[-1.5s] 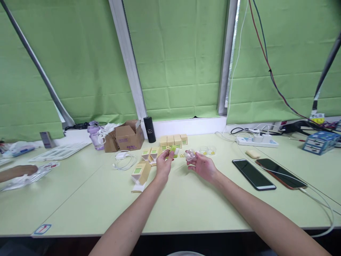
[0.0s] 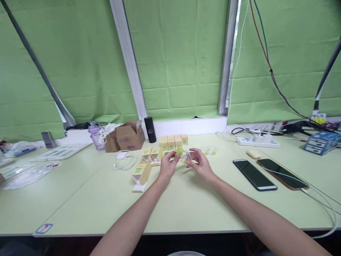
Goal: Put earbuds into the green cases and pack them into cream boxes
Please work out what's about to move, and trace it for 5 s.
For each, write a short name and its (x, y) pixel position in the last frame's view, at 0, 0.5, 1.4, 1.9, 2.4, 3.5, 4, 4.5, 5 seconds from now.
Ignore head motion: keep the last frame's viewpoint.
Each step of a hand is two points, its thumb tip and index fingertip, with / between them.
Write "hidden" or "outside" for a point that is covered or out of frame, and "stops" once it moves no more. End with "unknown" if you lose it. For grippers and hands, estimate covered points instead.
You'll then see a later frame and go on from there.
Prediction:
green case lid: (180, 151) (182, 153) (184, 156) (184, 156) (186, 155) (189, 154) (187, 155) (186, 156) (182, 155)
left hand: (180, 154)/(179, 152) (183, 156)/(181, 152) (185, 157)/(183, 153) (184, 156)/(183, 154) (187, 162)/(182, 152) stops
right hand: (186, 161)/(190, 151) (187, 160)/(189, 151) (186, 164)/(187, 152) (185, 163)/(187, 152) (188, 159)/(190, 152) (194, 153)/(190, 152) (193, 155)/(191, 150) (189, 159)/(190, 149) (192, 155)/(191, 151)

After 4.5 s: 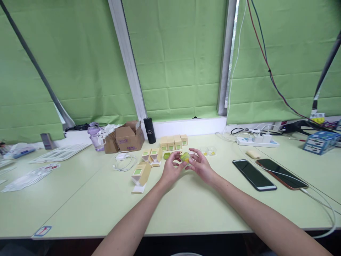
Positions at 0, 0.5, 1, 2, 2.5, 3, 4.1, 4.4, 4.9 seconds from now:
green case lid: (185, 156) (182, 156) (181, 159) (183, 165) stops
clear earbud case base: (186, 161) (184, 159) (184, 161) (183, 170) stops
cream box with green label: (141, 175) (141, 175) (141, 175) (141, 175) (141, 175) (142, 171) (171, 145) (182, 147) (193, 150)
left hand: (187, 161)/(182, 153) (185, 162)/(182, 153) (185, 167)/(181, 155) (184, 172)/(183, 162) (184, 166)/(181, 158) (159, 157)/(155, 149) (171, 153)/(168, 139) (182, 154)/(185, 144) (178, 158)/(175, 144)
right hand: (189, 160)/(190, 150) (191, 155)/(191, 152) (187, 164)/(188, 163) (191, 162)/(190, 160) (191, 162)/(190, 160) (191, 162)/(191, 160) (188, 157)/(187, 153) (185, 157)/(184, 151) (190, 156)/(192, 145)

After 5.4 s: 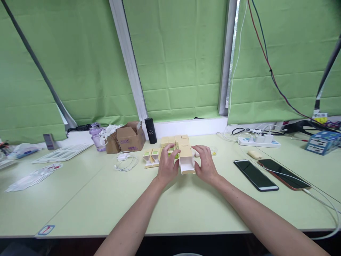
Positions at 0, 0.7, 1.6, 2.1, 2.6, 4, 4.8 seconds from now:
cream box with green label: (186, 157) (182, 158) (181, 151) (182, 152) (185, 153) stops
left hand: (175, 159)/(180, 151) (185, 164)/(179, 152) (177, 153)/(173, 146) (178, 153)/(173, 150) (182, 159)/(178, 148) (183, 159)/(182, 151) (184, 160)/(182, 152)
right hand: (195, 160)/(191, 147) (194, 160)/(192, 148) (191, 162)/(189, 149) (192, 164)/(186, 154) (192, 159)/(189, 150) stops

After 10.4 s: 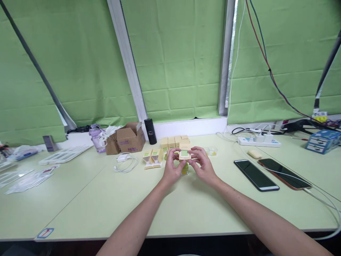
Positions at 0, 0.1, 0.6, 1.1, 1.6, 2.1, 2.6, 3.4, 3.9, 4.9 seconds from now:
green case lid: (185, 167) (185, 167) (185, 167) (185, 167) (185, 167) (185, 167) (185, 167) (191, 162) stops
clear earbud case base: (185, 172) (185, 172) (185, 172) (185, 172) (185, 172) (185, 172) (185, 172) (191, 167) stops
cream box with green label: (184, 154) (184, 154) (184, 154) (184, 153) (183, 150) (182, 147) (176, 148) (180, 160) (182, 165) (183, 165)
right hand: (190, 160)/(188, 153) (190, 159)/(188, 153) (190, 159)/(187, 154) (190, 159)/(187, 153) (188, 162)/(187, 150) (187, 169)/(183, 153) (187, 171)/(179, 158) (194, 166)/(192, 161) stops

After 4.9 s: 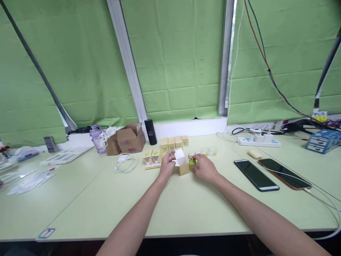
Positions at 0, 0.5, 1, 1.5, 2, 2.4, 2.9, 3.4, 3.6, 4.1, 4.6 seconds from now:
green case lid: (192, 161) (192, 161) (196, 151) (188, 152) (189, 152) (188, 155) (187, 159) (186, 162) (185, 162) (185, 163) (184, 165)
clear earbud case base: (192, 166) (192, 166) (194, 154) (186, 155) (187, 155) (187, 158) (185, 163) (185, 166) (184, 166) (184, 168) hidden
cream box with green label: (183, 166) (183, 166) (184, 169) (185, 170) stops
right hand: (194, 166)/(192, 161) (194, 167)/(191, 161) (196, 156)/(196, 148) (189, 158)/(187, 148) (192, 158)/(188, 149) (191, 160)/(187, 152) (190, 165)/(186, 157) (189, 168)/(186, 161) (189, 169)/(186, 162) (188, 162)/(185, 163) (187, 162)/(185, 164)

